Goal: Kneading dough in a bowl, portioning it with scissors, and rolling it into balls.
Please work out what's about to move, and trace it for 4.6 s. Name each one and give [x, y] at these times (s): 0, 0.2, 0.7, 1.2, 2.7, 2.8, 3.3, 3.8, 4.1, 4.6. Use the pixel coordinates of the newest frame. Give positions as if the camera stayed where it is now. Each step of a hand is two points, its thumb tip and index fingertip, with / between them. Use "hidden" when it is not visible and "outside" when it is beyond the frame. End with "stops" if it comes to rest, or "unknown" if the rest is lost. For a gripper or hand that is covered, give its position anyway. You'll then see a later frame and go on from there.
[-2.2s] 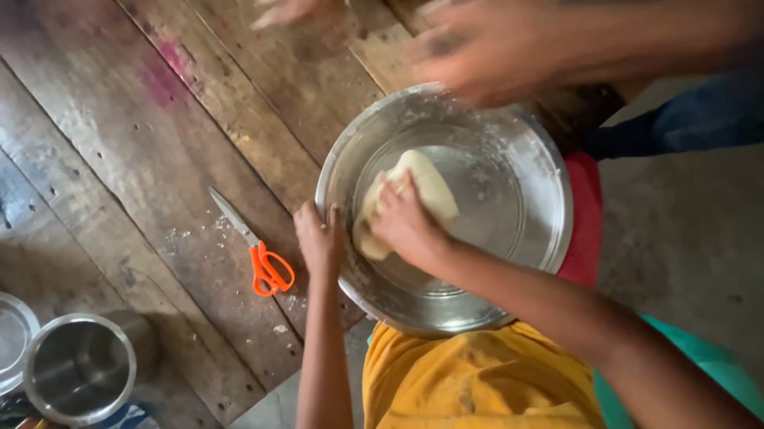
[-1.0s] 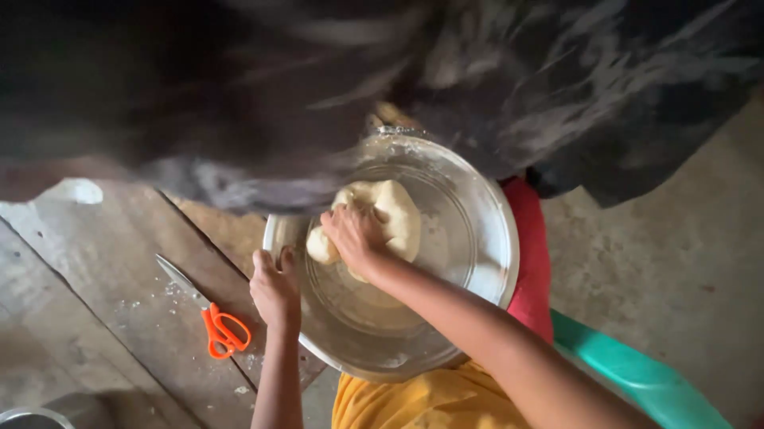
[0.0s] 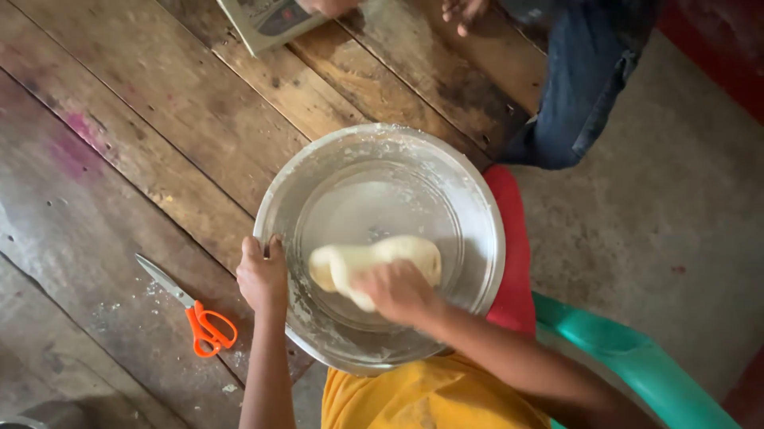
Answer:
large lump of pale dough: [374, 267] [392, 309] [358, 278] [347, 277] [368, 282] [386, 273] [401, 292] [373, 282] [409, 294] [362, 243]
right hand: [365, 287]/[362, 286] [416, 347]/[408, 343] [333, 254]/[336, 258] [361, 260]/[361, 226] [356, 278]/[347, 260] [383, 259]/[383, 234] [392, 295]/[383, 291] [371, 275]/[351, 269] [450, 355]/[421, 335] [309, 226]/[313, 217]

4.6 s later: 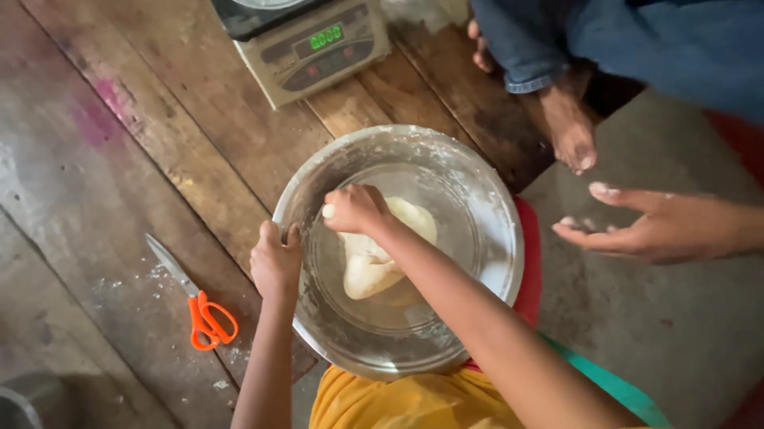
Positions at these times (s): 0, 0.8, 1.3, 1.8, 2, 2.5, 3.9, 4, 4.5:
large lump of pale dough: [384, 245] [396, 282] [405, 303] [367, 249] [375, 241] [430, 273] stops
wide steel bowl: [398, 251] [397, 251] [393, 246] [401, 249] [405, 234] [395, 223] [391, 225] stops
left hand: [298, 226]/[278, 236] [298, 221]/[279, 233] [296, 215]/[277, 228] [301, 217]/[279, 228] [300, 212]/[281, 224] [296, 207]/[279, 221] [293, 203]/[275, 217] stops
right hand: [330, 219]/[334, 211] [345, 260]/[363, 251] [389, 335]/[390, 315] [328, 206]/[344, 212] [328, 219]/[347, 213] [469, 304]/[469, 296] [502, 239]/[519, 227] [500, 236]/[516, 224] [499, 238]/[510, 231]

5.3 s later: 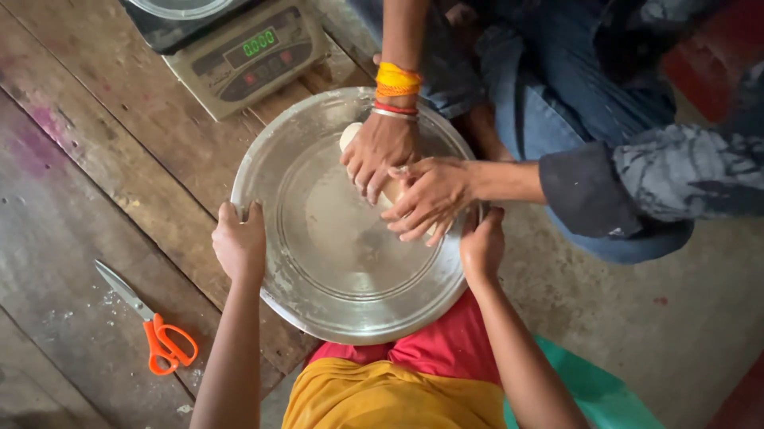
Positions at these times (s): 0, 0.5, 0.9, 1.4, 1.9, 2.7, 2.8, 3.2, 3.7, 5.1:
left hand: [256, 203]/[239, 217] [252, 202]/[232, 208] [252, 200]/[235, 210] [254, 199]/[234, 206] stops
right hand: [472, 209]/[488, 207] [466, 216]/[483, 203] [465, 214]/[475, 210] [464, 216]/[473, 211] [461, 221]/[469, 212] [452, 231]/[474, 217] [459, 229]/[475, 217] [482, 213]/[487, 205] [480, 213]/[482, 216] [476, 224]/[485, 213]

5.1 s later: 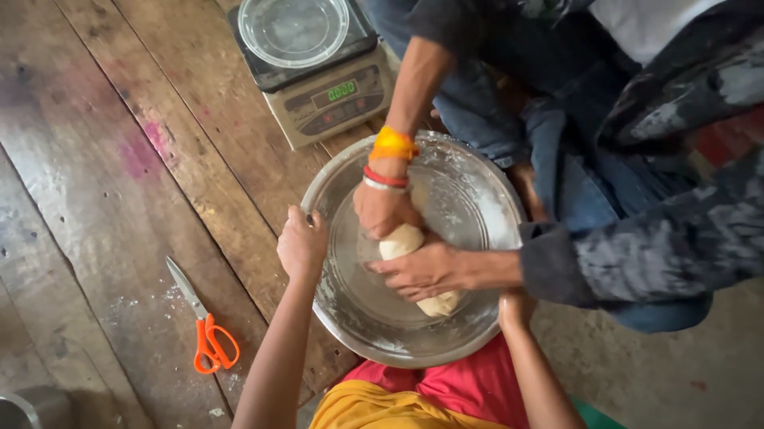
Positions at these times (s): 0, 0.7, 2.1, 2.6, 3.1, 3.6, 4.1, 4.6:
right hand: [514, 275]/[524, 266] [486, 202]/[468, 215] [504, 278]/[519, 277] [506, 279]/[517, 281] [517, 283]/[537, 285] [530, 284]/[534, 284] [520, 289]/[544, 286] [514, 279]/[548, 274]

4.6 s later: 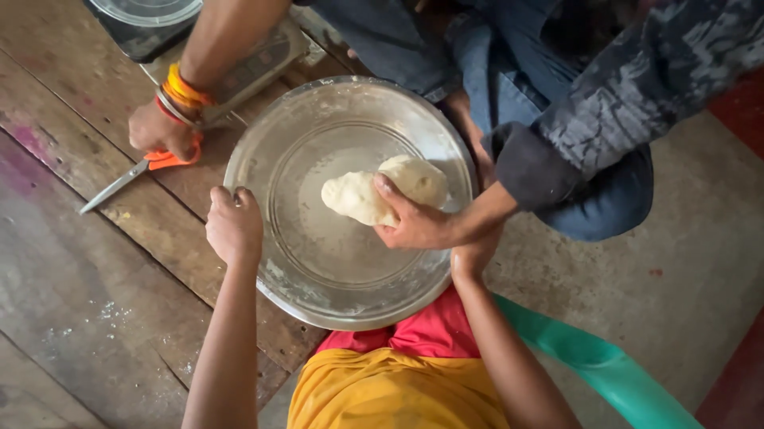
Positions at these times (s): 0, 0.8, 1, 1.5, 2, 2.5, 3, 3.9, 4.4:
right hand: [463, 213]/[496, 200] [464, 212]/[494, 201] [473, 210]/[479, 212] [478, 217]/[479, 215] [478, 218]/[479, 216] [480, 216]/[480, 213] [480, 216]/[479, 213] [454, 232]/[463, 224] [460, 199]/[472, 190]

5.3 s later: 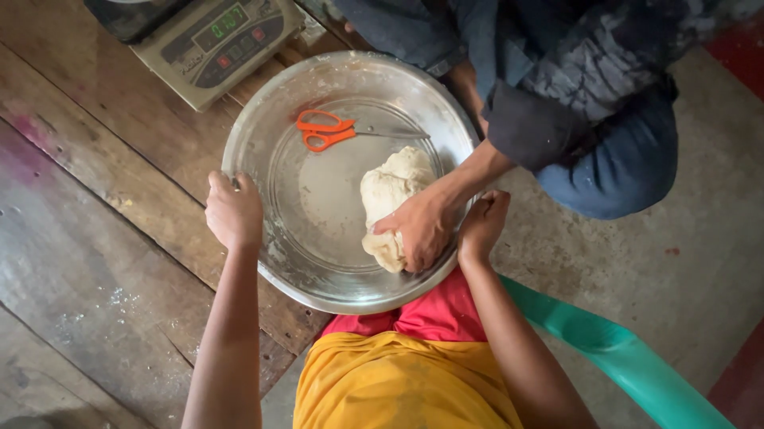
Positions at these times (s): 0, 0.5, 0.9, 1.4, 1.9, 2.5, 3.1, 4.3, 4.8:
wide steel bowl: [352, 182] [355, 186] [362, 194] [364, 198] [363, 197] [362, 197] [361, 196] [356, 192] [355, 190]

